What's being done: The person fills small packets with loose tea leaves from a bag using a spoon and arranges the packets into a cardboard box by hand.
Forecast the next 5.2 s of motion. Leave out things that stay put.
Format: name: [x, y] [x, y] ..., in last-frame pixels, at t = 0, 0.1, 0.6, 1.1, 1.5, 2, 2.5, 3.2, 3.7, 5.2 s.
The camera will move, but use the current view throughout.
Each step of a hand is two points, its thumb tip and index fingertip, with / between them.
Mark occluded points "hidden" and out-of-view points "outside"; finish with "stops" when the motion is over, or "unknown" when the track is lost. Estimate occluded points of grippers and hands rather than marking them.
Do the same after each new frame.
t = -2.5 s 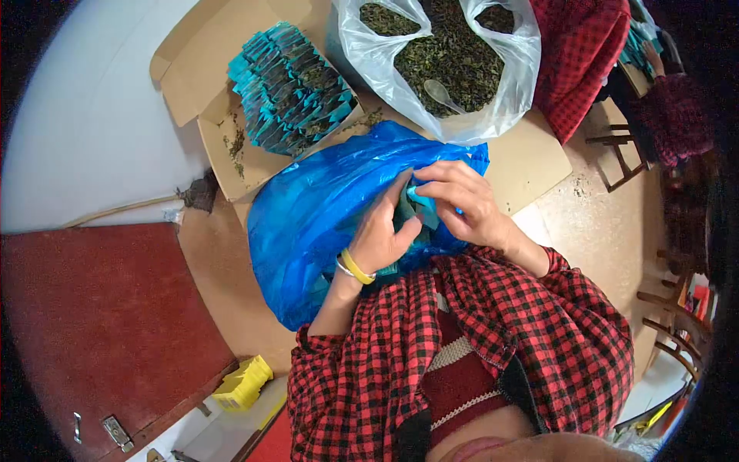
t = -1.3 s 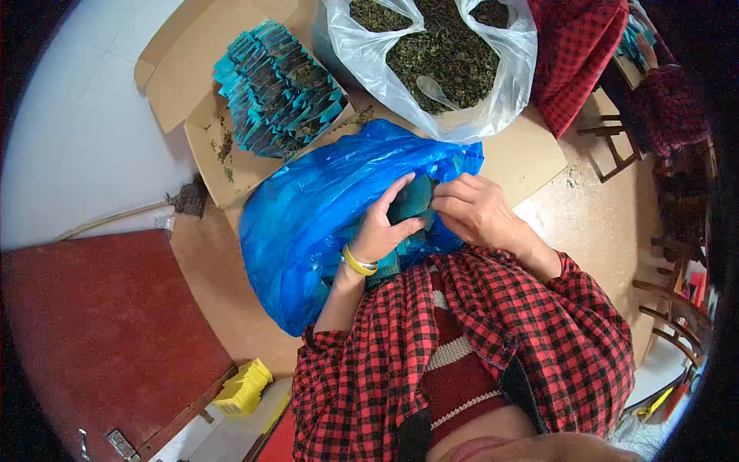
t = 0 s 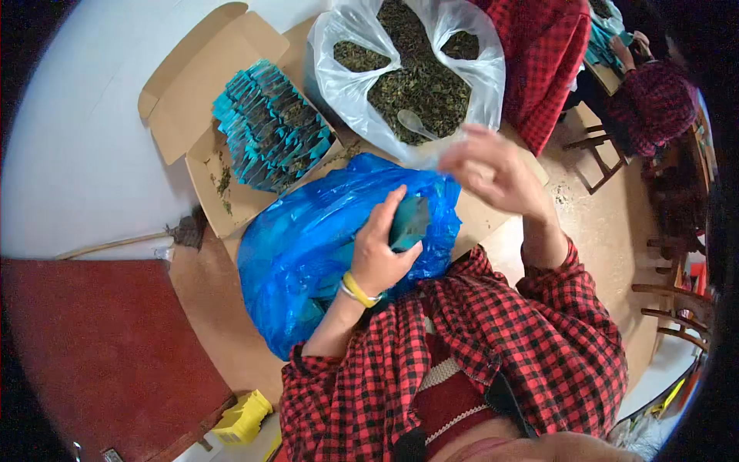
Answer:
teal tea packet: [409, 223] [413, 214] [440, 112] [405, 113] [418, 86] [419, 102] [420, 97] [392, 74] [392, 73] [382, 79]
clear plastic spoon: [416, 124] [417, 124] [418, 104] [419, 88] [444, 91] [449, 89] [446, 85] [400, 57] [440, 50] [421, 58]
left hand: [417, 231]/[400, 183] [435, 229]/[414, 174] [469, 128]/[454, 113] [430, 127]/[413, 121] [435, 88]/[400, 62] [439, 117]/[396, 82] [429, 112]/[399, 80] [408, 88]/[376, 61] [401, 89]/[376, 66] [393, 92]/[365, 75]
right hand: [452, 191]/[449, 180] [442, 135]/[441, 128] [439, 136]/[446, 136] [443, 91]/[441, 88] [470, 92]/[466, 87] [480, 94]/[477, 90] [476, 89]/[470, 85] [406, 63]/[405, 59] [451, 50]/[449, 43] [441, 57]/[427, 57]

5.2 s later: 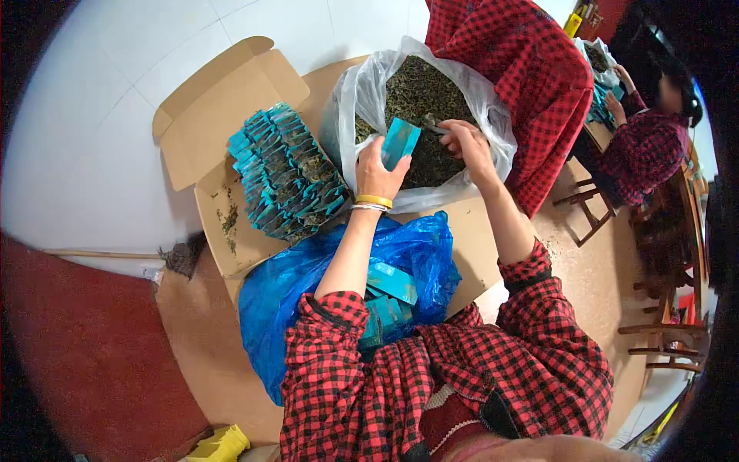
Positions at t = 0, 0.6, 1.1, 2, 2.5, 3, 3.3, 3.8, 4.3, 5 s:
teal tea packet: [400, 143] [407, 152] [401, 149] [406, 153] stops
clear plastic spoon: [435, 125] [429, 137] [431, 160] [427, 133] [428, 131] [428, 129] [434, 131] [438, 138] [434, 131] [434, 141]
left hand: [408, 157]/[383, 137] [410, 168]/[390, 142] stops
right hand: [456, 127]/[442, 125] [442, 135]/[430, 132] [443, 141]/[446, 151] [442, 136]/[439, 133] [431, 150]/[431, 153] [447, 131]/[442, 127] [446, 133]/[443, 133] [451, 129]/[447, 130] [448, 133]/[444, 130] [448, 136]/[440, 133]

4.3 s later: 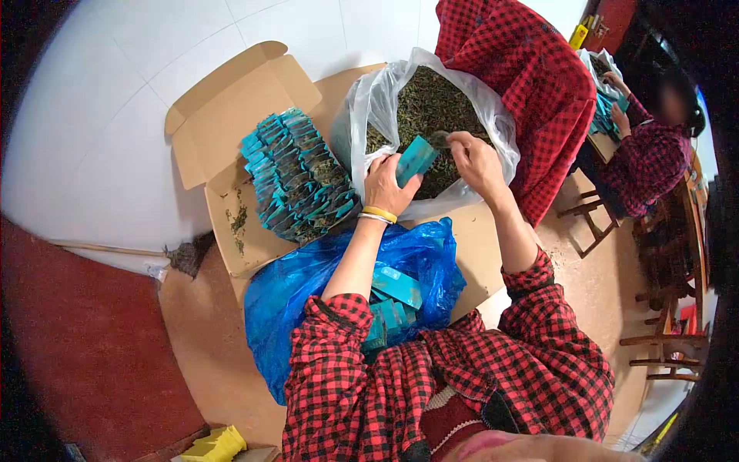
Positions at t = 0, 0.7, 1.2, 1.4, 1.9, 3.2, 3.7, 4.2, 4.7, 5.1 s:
teal tea packet: [416, 161] [417, 163] [416, 163] [417, 163] [415, 162] [429, 201] [419, 217] [415, 259] [410, 262] [425, 278]
clear plastic spoon: [442, 140] [442, 149] hidden hidden hidden [430, 154] stops
left hand: [418, 178]/[399, 156] [419, 180]/[401, 156] [423, 181]/[401, 156] [423, 181]/[402, 157] [423, 178]/[400, 159] [431, 213]/[419, 190] [423, 228]/[397, 191] [410, 268]/[402, 245] [409, 268]/[406, 256] [416, 265]/[413, 261]
right hand: [456, 141]/[452, 138] [456, 145]/[448, 142] [448, 154]/[440, 149] [447, 154]/[436, 149] [442, 167]/[443, 159] [443, 206]/[447, 185] [430, 227]/[437, 212] [426, 270]/[431, 259] [425, 263]/[426, 255] [426, 256]/[425, 252]

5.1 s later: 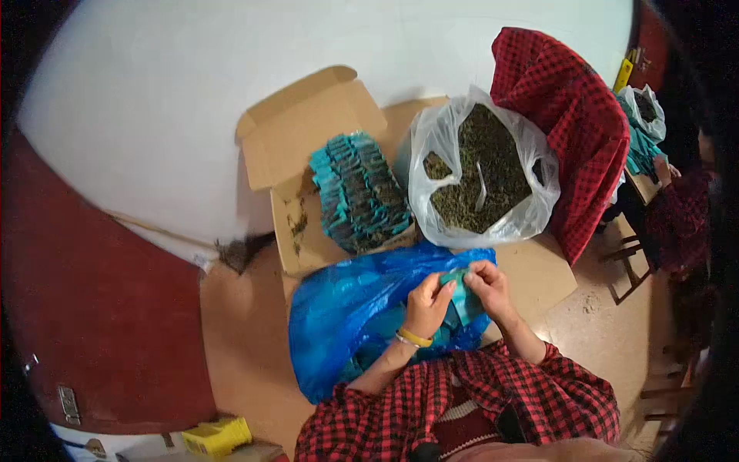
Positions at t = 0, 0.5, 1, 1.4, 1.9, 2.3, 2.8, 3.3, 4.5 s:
teal tea packet: [463, 296] [461, 288] [456, 310] [436, 261] [363, 233] [366, 237] hidden hidden hidden
left hand: [457, 282]/[455, 279] [453, 284]/[452, 285] [449, 294]/[441, 299] [373, 264]/[363, 215] [364, 222]/[340, 180] [297, 192]/[285, 189] [285, 220]/[291, 223] [297, 229]/[296, 228] [298, 229]/[302, 225]
right hand: [467, 277]/[467, 273] [472, 269]/[471, 269] [464, 273]/[464, 273] [461, 246]/[459, 242] [381, 233]/[375, 223] [380, 241]/[375, 229] [385, 233]/[375, 225] [328, 210]/[323, 210] [333, 222]/[315, 216]

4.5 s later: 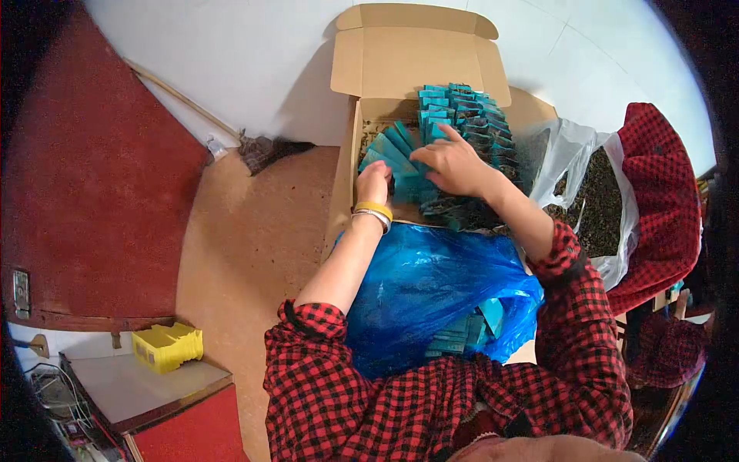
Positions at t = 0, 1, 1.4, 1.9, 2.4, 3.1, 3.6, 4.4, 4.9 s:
teal tea packet: [401, 140] [401, 140] [401, 140] [401, 140] [412, 150] [421, 159] [422, 164] [456, 153] [445, 152]
teal tea packet: [416, 177] [439, 177] hidden hidden hidden hidden hidden hidden hidden
left hand: [380, 161]/[383, 159] [395, 127]/[411, 135] [387, 123]/[414, 129] [432, 159]/[439, 157] [383, 127]/[381, 114] [405, 140]/[416, 124] [408, 152]/[415, 134] [449, 149]/[446, 146] [422, 118]/[405, 112]
right hand: [435, 176]/[417, 160] [454, 184]/[451, 165] [448, 195]/[446, 185] [448, 166]/[445, 156] [446, 175]/[449, 173] [448, 180]/[449, 178] [447, 180]/[448, 177] [451, 184]/[453, 179] [450, 180]/[449, 174]

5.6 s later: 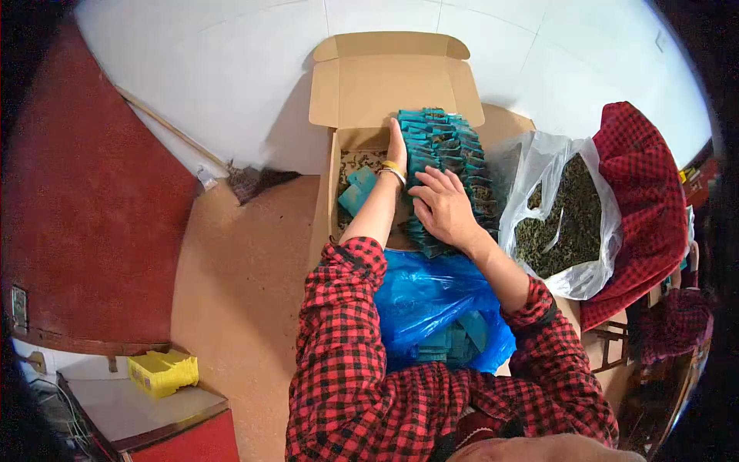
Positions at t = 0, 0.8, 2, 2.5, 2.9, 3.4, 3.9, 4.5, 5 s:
teal tea packet: [352, 200] [352, 200] [370, 256] [366, 298] [365, 312] [371, 299] [387, 297] [393, 280] [396, 289]
teal tea packet: [363, 180] [363, 180] [379, 218] [386, 242] [390, 247] [396, 245] [405, 245] [417, 211] [426, 220]
left hand: [386, 119]/[410, 121] [390, 146]/[371, 148] [357, 183]/[365, 181] [383, 190]/[386, 189] [371, 189]/[375, 179] [373, 214]/[380, 198] [369, 207]/[373, 201] [370, 200]/[372, 199] [369, 196]/[369, 198]
right hand: [420, 202]/[416, 191] [416, 198]/[412, 182] [417, 200]/[412, 185] [382, 210]/[381, 174] [394, 216]/[389, 204] [400, 221]/[395, 211] [406, 206]/[401, 198] [434, 178]/[432, 167] [453, 190]/[442, 188]

